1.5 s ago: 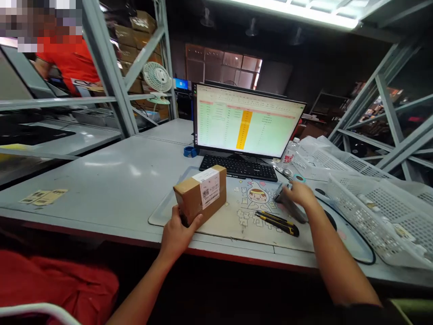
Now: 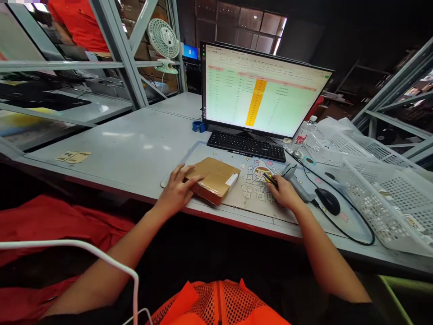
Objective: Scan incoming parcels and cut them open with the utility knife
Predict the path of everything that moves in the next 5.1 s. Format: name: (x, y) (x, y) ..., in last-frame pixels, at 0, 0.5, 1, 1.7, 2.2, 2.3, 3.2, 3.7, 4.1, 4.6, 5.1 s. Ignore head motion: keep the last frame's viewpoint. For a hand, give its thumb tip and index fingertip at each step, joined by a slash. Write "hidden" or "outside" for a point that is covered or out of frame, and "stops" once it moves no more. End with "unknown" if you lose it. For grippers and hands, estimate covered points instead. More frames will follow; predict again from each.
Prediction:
brown cardboard parcel: (214, 180) (209, 175) (210, 174) (214, 167) (235, 179) (235, 177) (226, 178) (224, 180) (223, 187) (223, 179) (224, 179)
yellow and black utility knife: (272, 181) (243, 171) (241, 177) (253, 193) (282, 203) (279, 200) (255, 188) (246, 171) (238, 169) (278, 188) (289, 196)
left hand: (187, 185)/(198, 175) (205, 164)/(204, 153) (211, 158)/(210, 153) (202, 155)/(199, 151) (239, 193)/(238, 179) (243, 190)/(239, 166) (220, 195)/(214, 172) (219, 194)/(218, 187) (216, 193)/(217, 189) (217, 193)/(217, 189) (223, 204)/(225, 192)
right hand: (268, 183)/(268, 178) (239, 171)/(241, 171) (238, 176)/(237, 174) (248, 193)/(248, 186) (271, 189)/(271, 184) (269, 188)/(270, 183) (248, 188)/(247, 184) (235, 170)/(230, 164) (214, 174)/(215, 175) (278, 188)/(273, 180) (224, 203)/(223, 189)

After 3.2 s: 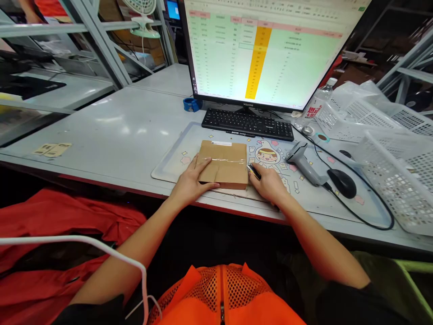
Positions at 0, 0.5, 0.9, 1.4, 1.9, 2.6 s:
brown cardboard parcel: (223, 164) (220, 166) (219, 175) (219, 166) (220, 166) (218, 172)
yellow and black utility knife: (257, 174) (244, 155) (234, 153) (284, 172) (297, 182) (297, 182)
left hand: (218, 183)/(209, 158) (215, 183)/(214, 175) (212, 182)/(213, 177) (213, 182)/(213, 177) (220, 194)/(222, 180) (224, 150)/(218, 149)
right hand: (249, 174)/(248, 169) (233, 154)/(227, 148) (208, 160)/(211, 161) (284, 172)/(278, 163) (221, 193)/(220, 177) (223, 192)/(220, 180)

